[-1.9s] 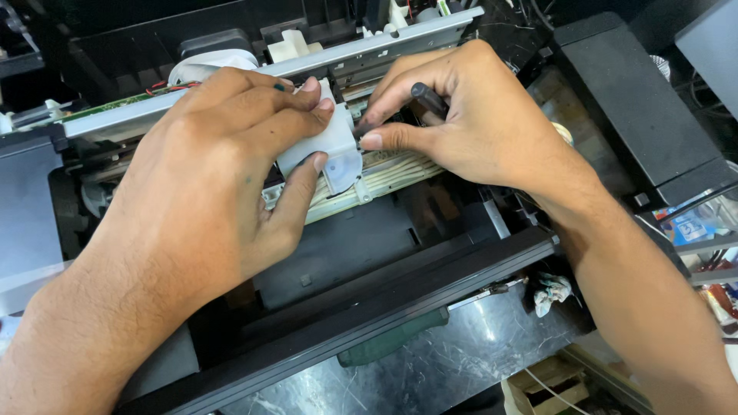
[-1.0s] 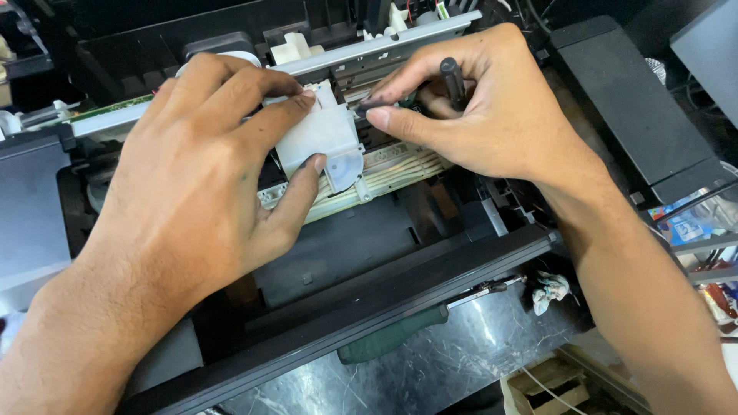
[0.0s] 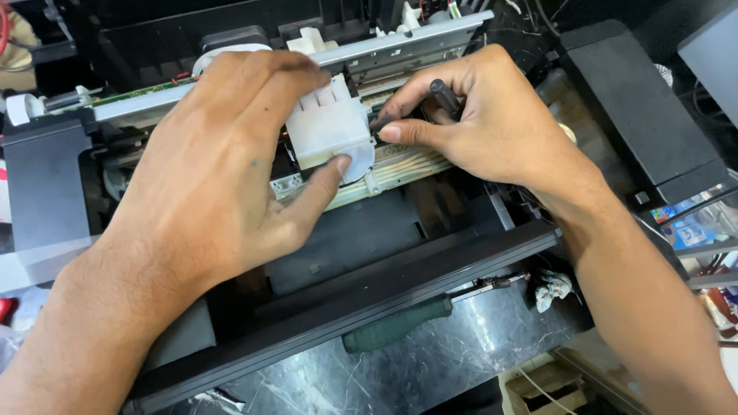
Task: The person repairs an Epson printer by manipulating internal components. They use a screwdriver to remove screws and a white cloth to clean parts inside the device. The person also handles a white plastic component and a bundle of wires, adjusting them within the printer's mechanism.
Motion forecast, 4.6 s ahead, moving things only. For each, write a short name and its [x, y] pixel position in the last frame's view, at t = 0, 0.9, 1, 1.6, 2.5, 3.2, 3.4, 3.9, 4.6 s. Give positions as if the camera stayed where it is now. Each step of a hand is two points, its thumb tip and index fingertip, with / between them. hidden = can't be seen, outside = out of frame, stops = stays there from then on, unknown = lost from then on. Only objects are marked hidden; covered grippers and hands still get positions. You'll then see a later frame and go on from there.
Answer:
small black screwdriver: [446, 99] [533, 43] [528, 63] [570, 162] [720, 243] [687, 246] outside [660, 224] [524, 125]
white plastic print head assembly: [330, 127] [463, 231] stops
tiny metal screw: hidden [429, 70] [438, 78] [480, 149] [416, 203] [436, 228] [446, 255] [458, 256] hidden
left hand: [341, 167]/[322, 82] [387, 156]/[387, 90] [412, 170]/[414, 85] [444, 195]/[488, 180] [412, 215]/[397, 185] [439, 252]/[425, 205] [434, 248]/[430, 249] [431, 247]/[436, 251] [391, 152]/[400, 126]
right hand: [376, 134]/[385, 126] [436, 77]/[437, 60] [444, 98]/[436, 80] [470, 165]/[470, 167] outside/[714, 191] outside/[658, 194] outside/[612, 223] [674, 282]/[556, 173] [487, 167]/[476, 79]

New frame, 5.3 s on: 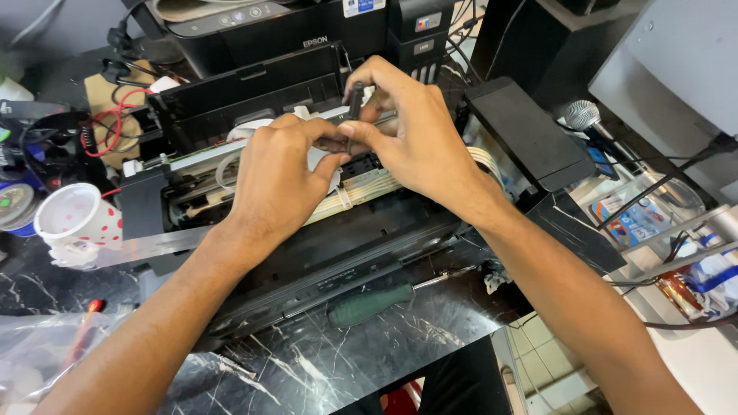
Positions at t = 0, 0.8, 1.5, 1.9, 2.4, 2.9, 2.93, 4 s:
small black screwdriver: [353, 115] [339, 118] [342, 123] [344, 127] [338, 130] [335, 140] [334, 140] [325, 115]
left hand: [340, 158]/[343, 134] [319, 163]/[332, 119] [319, 178]/[336, 143] [318, 174]/[338, 142] [324, 175]/[331, 147] [327, 181]/[335, 147] [327, 180]/[331, 148] [337, 156]/[328, 133]
right hand: [340, 128]/[347, 98] [324, 133]/[335, 111] [325, 142]/[341, 116] [327, 146]/[342, 121] [327, 150]/[324, 101] [328, 129]/[303, 107] [323, 133]/[307, 114] [314, 119]/[301, 107]

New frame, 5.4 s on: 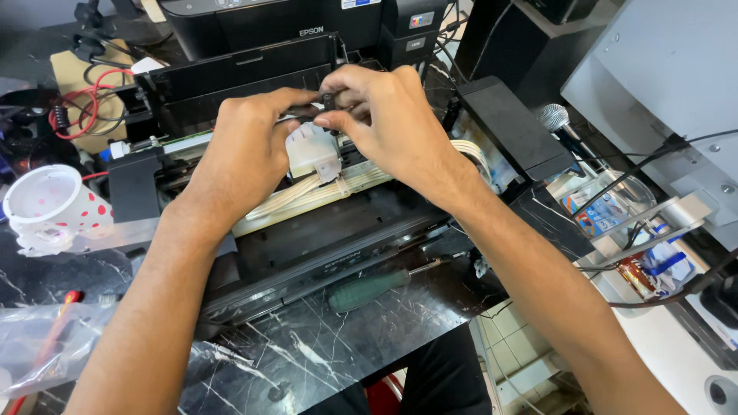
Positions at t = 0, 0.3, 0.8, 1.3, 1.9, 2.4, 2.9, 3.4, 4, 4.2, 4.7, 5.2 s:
small black screwdriver: [327, 104] [329, 110] [362, 106] [349, 127] [351, 128] [347, 130] [530, 196] [543, 238] [567, 228] stops
crumpled stained white cloth: [481, 266] [481, 266] [481, 266] [481, 266] [481, 266] [481, 266] [481, 266] [505, 261] [527, 241] [508, 225] [534, 262] [509, 247]
left hand: [298, 126]/[319, 96] [300, 145]/[311, 133] [318, 159]/[311, 148] [316, 157]/[316, 146] [333, 179]/[315, 151] [341, 180]/[315, 149] [467, 214]/[459, 187] [495, 275]/[504, 242] [515, 261]/[530, 246] [498, 251]/[504, 234] [517, 273]/[527, 252] [506, 265]/[505, 254]
right hand: [315, 124]/[321, 97] [308, 135]/[331, 117] [348, 117]/[353, 97] [347, 135]/[342, 122] [347, 135]/[339, 122] [343, 139]/[337, 125] [542, 187]/[560, 178] [545, 239]/[557, 229] [567, 234]/[579, 225] stops

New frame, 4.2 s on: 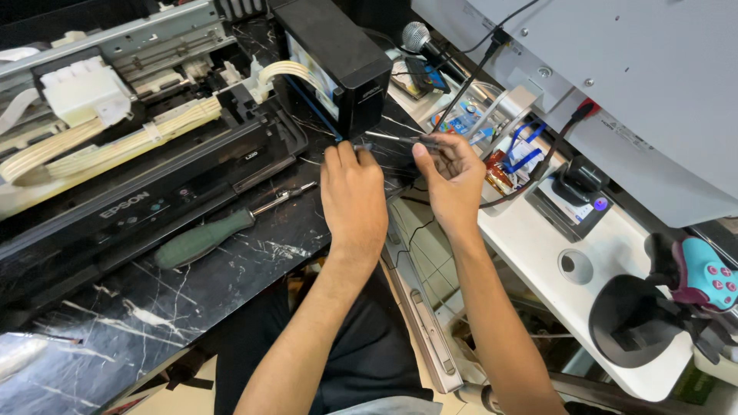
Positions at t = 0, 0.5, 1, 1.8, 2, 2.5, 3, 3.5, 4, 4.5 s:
small black screwdriver: [413, 141] [412, 144] [413, 142] [410, 145] [408, 145] [412, 145] [394, 167] [374, 171] [350, 167] hidden
crumpled stained white cloth: [360, 148] [383, 178] [358, 168] [320, 191] [330, 187] [372, 147] stops
left hand: [357, 177]/[358, 157] [370, 192]/[376, 169] [358, 186]/[355, 176] [318, 198]/[316, 188] [325, 194]/[324, 187] [375, 162]/[379, 155] [317, 187]/[313, 171] [328, 192]/[325, 178] [169, 211]/[204, 120] [45, 113]/[65, 81]
right hand: [413, 145]/[425, 136] [411, 148]/[424, 138] [413, 147]/[425, 138] [409, 149]/[420, 141] [406, 150]/[418, 141] [412, 148]/[424, 139] [400, 172]/[411, 161] [378, 182]/[382, 175] [338, 185]/[340, 164] [139, 93]/[133, 74]

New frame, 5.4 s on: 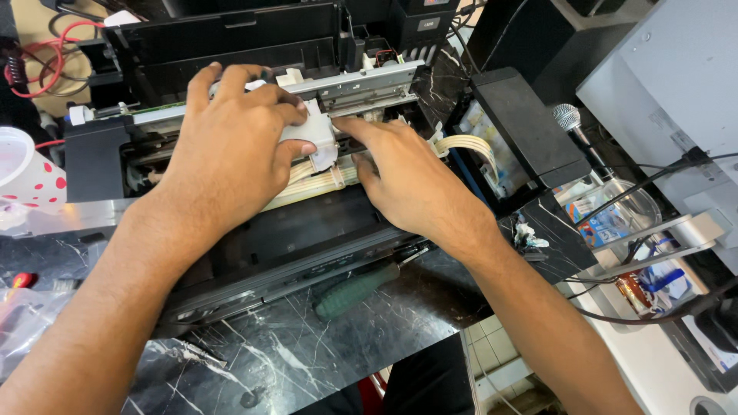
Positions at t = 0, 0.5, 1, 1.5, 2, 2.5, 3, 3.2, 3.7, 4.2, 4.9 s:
white plastic print head assembly: [310, 129] [308, 130] [304, 128] [317, 141] [328, 140] [325, 126] [278, 129] [204, 141] [280, 126] [316, 118] [247, 132]
clear plastic strip: [75, 214] [75, 214] [75, 214] [75, 214] [75, 214] [75, 214] [57, 270] [58, 274] [102, 268] [171, 246] [191, 234]
left hand: [310, 146]/[299, 115] [310, 144]/[297, 112] [296, 144]/[290, 107] [282, 122]/[345, 117] [310, 115]/[353, 120] [155, 219]/[1, 81] [149, 230]/[138, 225] [163, 235]/[142, 226] [189, 224]/[196, 215] [242, 210]/[233, 211] [231, 213]/[220, 210]
right hand: [364, 160]/[336, 120] [359, 157]/[336, 117] [356, 155]/[339, 118] [354, 159]/[349, 128] [361, 156]/[364, 144] [309, 144]/[349, 137] [256, 159]/[313, 161] [180, 176]/[240, 162] [248, 153]/[324, 145] [286, 145]/[359, 143] [215, 162]/[287, 106]

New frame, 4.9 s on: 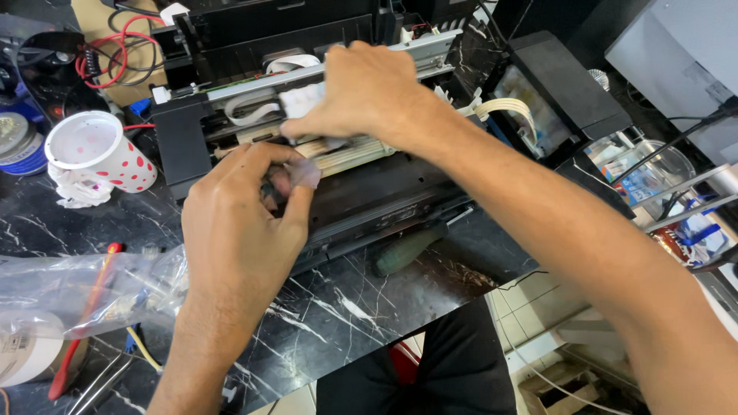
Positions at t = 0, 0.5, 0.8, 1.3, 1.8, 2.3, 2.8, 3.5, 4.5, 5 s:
small black screwdriver: [540, 216] [540, 216] [540, 216] [540, 216] [540, 216] [540, 216] [540, 216] [540, 216] [567, 167] [590, 126]
white plastic print head assembly: [304, 105] [382, 87] [384, 93] stops
clear plastic strip: [300, 174] [378, 141] [296, 135] [397, 81] [402, 116] [402, 117] [389, 119] [358, 130] [245, 137] [245, 137]
left hand: [308, 170]/[298, 168] [375, 180]/[366, 130] [305, 164]/[341, 129] [357, 151]/[375, 71] [360, 151]/[368, 110] [355, 160]/[355, 133] [357, 161]/[335, 147] [335, 168]/[327, 144] [532, 222]/[555, 195] [536, 153]/[531, 158]
right hand: [280, 133]/[337, 80] [356, 112]/[432, 98] [409, 71]/[410, 87] [434, 49]/[419, 39] [425, 111]/[428, 83] [427, 99]/[428, 81] [428, 91]/[432, 74] [440, 73]/[444, 55] [553, 202]/[553, 197] [588, 134]/[595, 101]

